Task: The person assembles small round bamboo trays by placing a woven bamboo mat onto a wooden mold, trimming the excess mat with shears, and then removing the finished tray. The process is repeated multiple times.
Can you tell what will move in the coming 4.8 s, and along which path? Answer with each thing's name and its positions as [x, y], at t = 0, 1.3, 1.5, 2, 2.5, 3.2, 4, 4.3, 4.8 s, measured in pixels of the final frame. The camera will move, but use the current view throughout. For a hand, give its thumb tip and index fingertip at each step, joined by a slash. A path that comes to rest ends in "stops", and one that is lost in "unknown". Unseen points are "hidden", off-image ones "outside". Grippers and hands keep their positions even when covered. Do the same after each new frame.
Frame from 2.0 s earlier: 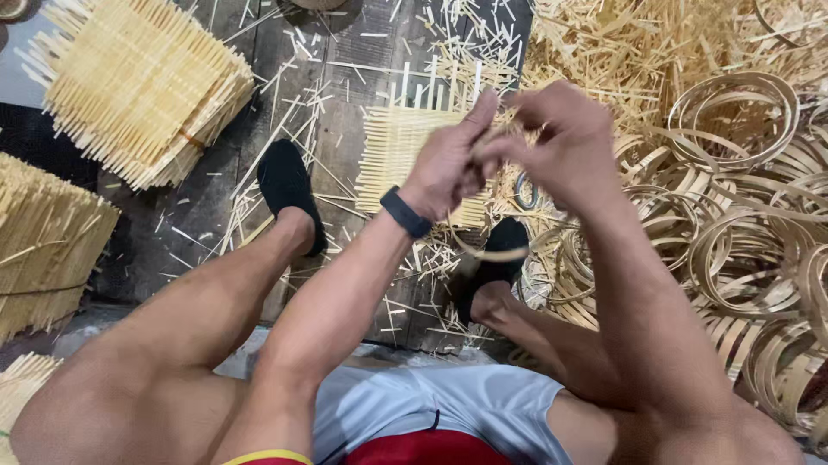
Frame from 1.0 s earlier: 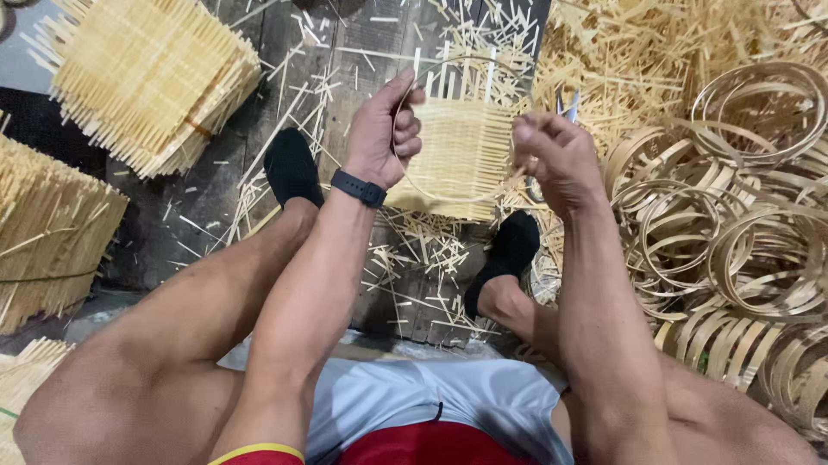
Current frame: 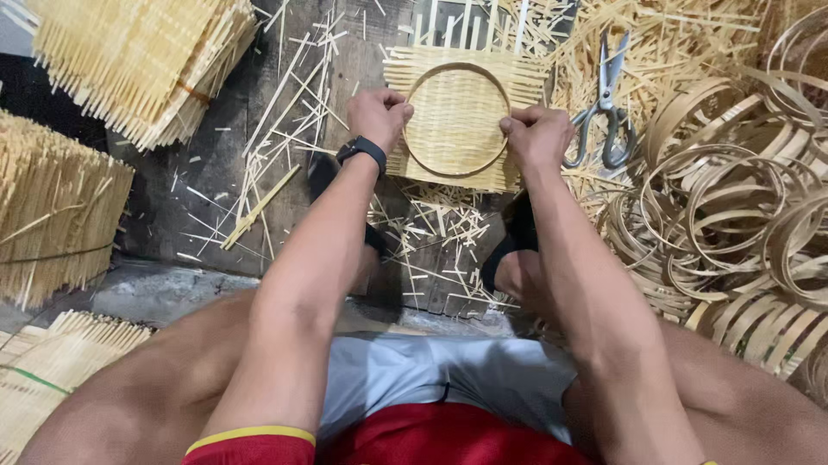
thin bamboo ring: [457, 120] [472, 114] [476, 107] [457, 127] [474, 95] hidden hidden hidden hidden
woven bamboo mat: [459, 119] [486, 99] [491, 88] [459, 109] [481, 100] [482, 124] [488, 112] [492, 105] [497, 95]
round wooden mold: hidden hidden hidden hidden [471, 115] [458, 135] [463, 130] [474, 120] [479, 111]
metal shears: [604, 106] [604, 106] [604, 106] [604, 106] [604, 106] [608, 158] [721, 37] [610, 137] [565, 191]
left hand: [406, 109]/[401, 103] [472, 62]/[475, 52] [472, 60]/[474, 59] [461, 68]/[449, 81] [465, 92]/[457, 61] [476, 166]/[442, 95] [480, 165]/[449, 96] [494, 155]/[462, 83] [510, 131]/[446, 83]
right hand: [506, 122]/[515, 115] [434, 174]/[443, 109] [435, 165]/[444, 107] [483, 75]/[474, 82] [682, 92]/[690, 99] [604, 196]/[602, 187] [717, 50]/[731, 62] [582, 154]/[590, 169] [547, 205]/[570, 204]

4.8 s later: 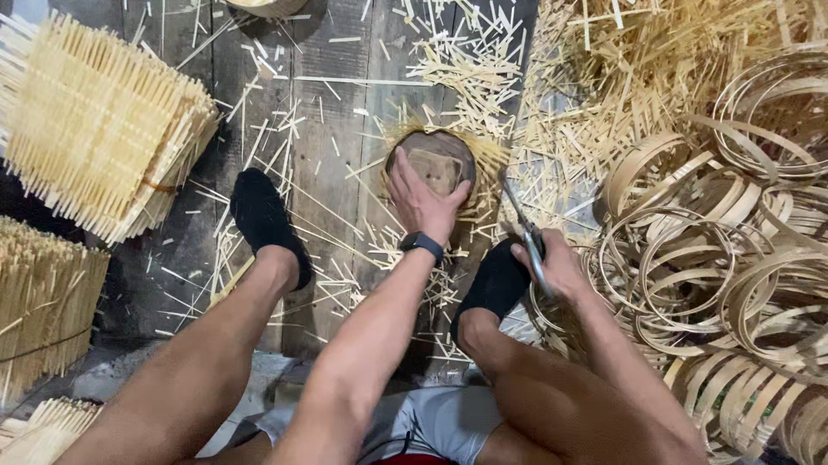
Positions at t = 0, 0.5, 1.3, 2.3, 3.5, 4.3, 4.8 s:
woven bamboo mat: [437, 165] [448, 171] [451, 179] [446, 191] [436, 190] [441, 197] [468, 198]
round wooden mold: [432, 169] [446, 174] [452, 183] [446, 192] [436, 190] [441, 198] [468, 200]
metal shears: [528, 235] [520, 193] [519, 171] [507, 176] [510, 180] [507, 173] [574, 141]
left hand: [465, 185]/[396, 148] [474, 197]/[428, 144] [445, 205]/[464, 144] [443, 223]/[459, 165] [455, 218]/[445, 156] [437, 226]/[477, 190] [459, 155]/[448, 146]
right hand: [512, 249]/[536, 245] [526, 206]/[551, 197] [529, 192]/[556, 173] [530, 199]/[550, 183] [528, 192]/[544, 181] [530, 195]/[549, 191] [548, 188]/[569, 170]

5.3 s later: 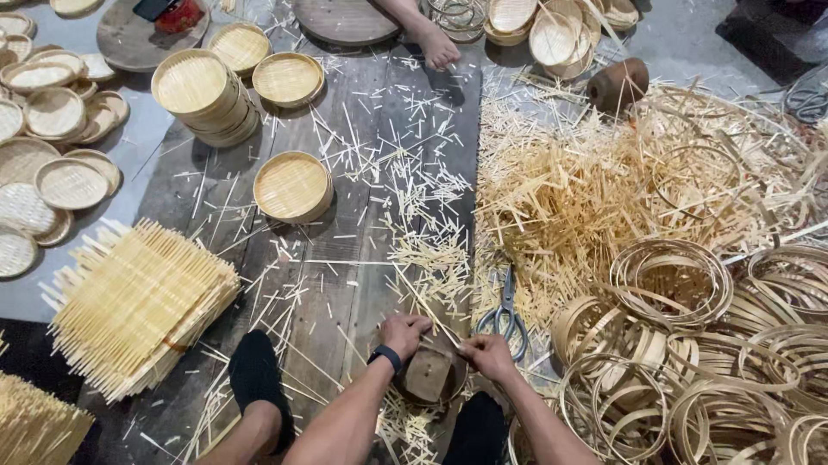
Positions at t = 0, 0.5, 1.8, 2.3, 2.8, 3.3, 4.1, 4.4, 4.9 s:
woven bamboo mat: [428, 368] [430, 365] [422, 332] [381, 332] [352, 324] [282, 200] [258, 189] stops
round wooden mold: [428, 371] [432, 363] [436, 350] [439, 359] [425, 388] [430, 385] [424, 374] [400, 337] [393, 333]
left hand: [428, 323]/[424, 322] [400, 355]/[397, 352] [415, 335]/[419, 318] [354, 298]/[355, 313] [402, 322]/[383, 299] [293, 257]/[300, 234] [329, 262]/[325, 249] [369, 323]/[374, 328] [255, 228]/[234, 229]
right hand: [461, 348]/[461, 351] [465, 362]/[469, 366] [431, 353]/[450, 336] [471, 363]/[459, 355] [448, 391]/[438, 370] [457, 386]/[445, 370] [454, 377]/[439, 370] [449, 329]/[431, 333] [427, 244]/[422, 233]

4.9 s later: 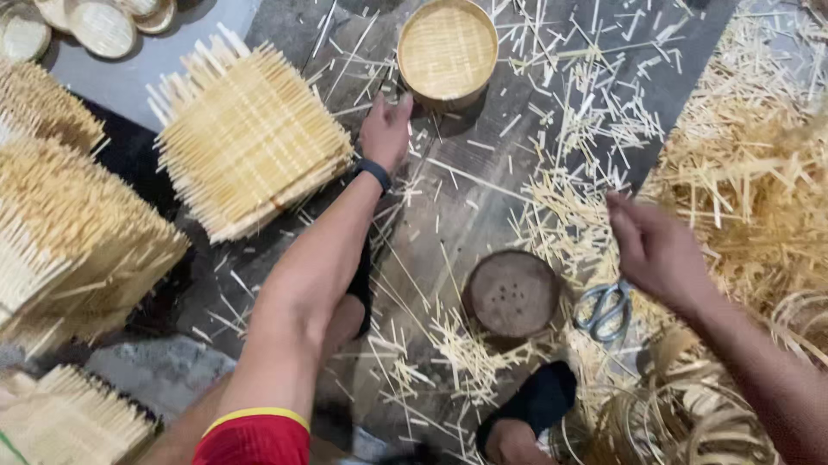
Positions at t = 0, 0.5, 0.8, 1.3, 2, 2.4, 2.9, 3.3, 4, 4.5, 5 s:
woven bamboo mat: [446, 49] [435, 57] [431, 61] [420, 65] hidden hidden hidden hidden hidden [436, 67] [436, 67]
stack of round bamboo trays: [446, 61] [435, 60] [432, 66] [421, 71] [427, 83] stops
woven bamboo mat: [252, 133] [252, 133] [252, 133] [252, 133] [250, 135] [237, 141] [280, 163] [530, 304] stops
left hand: [409, 101]/[383, 91] [394, 78]/[379, 64] [388, 72]/[379, 58] [374, 72]/[366, 61] [314, 170]/[273, 96] [227, 159]/[227, 166] [255, 164]/[261, 158] [487, 351]/[510, 344] [474, 282]/[467, 270] [455, 253]/[427, 216] [426, 235]/[406, 208]
right hand: [621, 219]/[614, 198] [481, 61]/[474, 57] [478, 68]/[470, 63] [467, 71]/[458, 69] [634, 278]/[632, 265] [651, 429]/[646, 414] [555, 392]/[546, 379] [578, 328]/[565, 317] [552, 328]/[555, 320] [826, 420]/outside outside

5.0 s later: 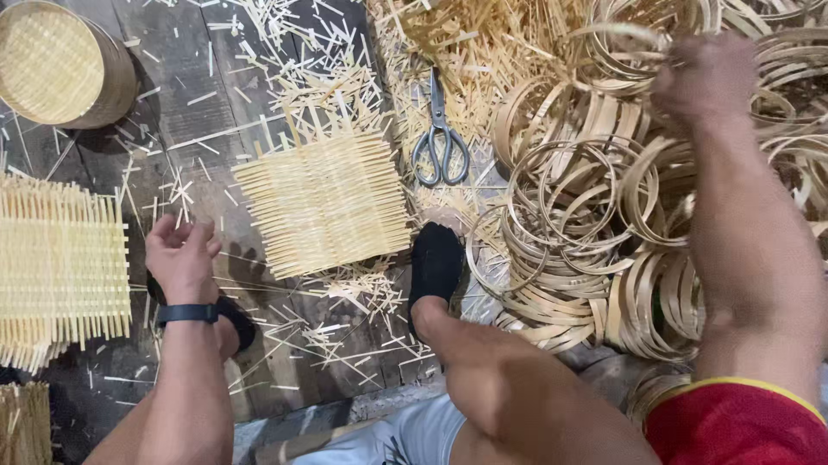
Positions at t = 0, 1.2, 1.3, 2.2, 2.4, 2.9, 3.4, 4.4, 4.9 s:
thin bamboo ring: [634, 54] [344, 205] [323, 206] [320, 309] [326, 300] [246, 185] [292, 236] [325, 208] [327, 208]
left hand: [205, 224]/[173, 217] [249, 175]/[278, 192] [231, 170]/[250, 204] [200, 194]/[297, 256] [186, 196]/[288, 220] [130, 203]/[185, 204] [215, 188]/[213, 220] [279, 219]/[273, 217] [280, 215]/[271, 211]
right hand: [673, 64]/[673, 61] [365, 109]/[381, 151] [339, 122]/[374, 156] [249, 279]/[248, 266] [268, 258]/[267, 254] [336, 156]/[322, 177] [324, 160]/[362, 204] [369, 192]/[372, 186] [368, 192]/[370, 188]

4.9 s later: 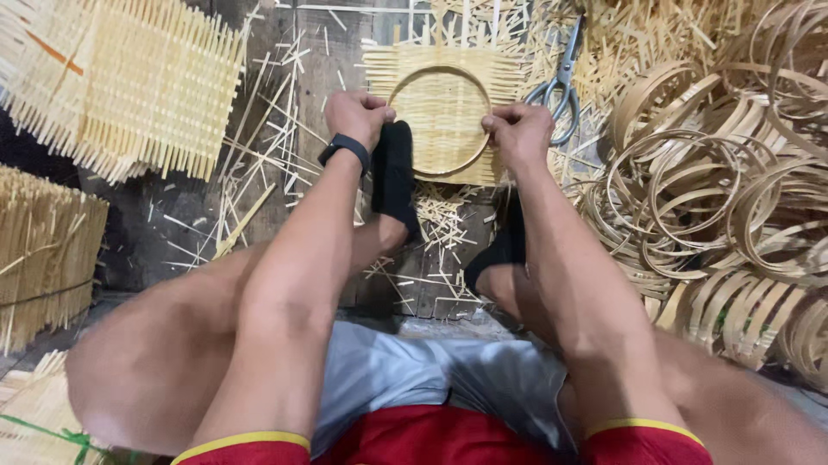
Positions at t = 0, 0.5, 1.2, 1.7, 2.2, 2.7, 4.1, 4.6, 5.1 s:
round wooden mold: hidden hidden hidden hidden [444, 75] [424, 101] [434, 123] [430, 124] [437, 128]
metal shears: [561, 83] [561, 83] [561, 83] [561, 83] [561, 83] [551, 91] [501, 113] [500, 112] [504, 118]
woven bamboo mat: [440, 114] [440, 114] [458, 70] [445, 87] [468, 82] [465, 75] [448, 92] [443, 85] [450, 93]
thin bamboo ring: [439, 120] [440, 128] [442, 112] [439, 121] [448, 84] hidden hidden hidden hidden
left hand: [389, 111]/[381, 105] [392, 114]/[384, 108] [441, 61]/[440, 58] [438, 59]/[431, 72] [428, 118]/[431, 112] [457, 142]/[437, 78] [429, 165]/[452, 100] [429, 170]/[455, 103] [423, 160]/[441, 101]
right hand: [487, 118]/[491, 114] [486, 116]/[490, 115] [418, 152]/[424, 110] [455, 71]/[452, 92] [642, 127]/[644, 130] [519, 141]/[552, 124] [515, 132]/[538, 130] [515, 137]/[536, 129] [515, 143]/[538, 135]

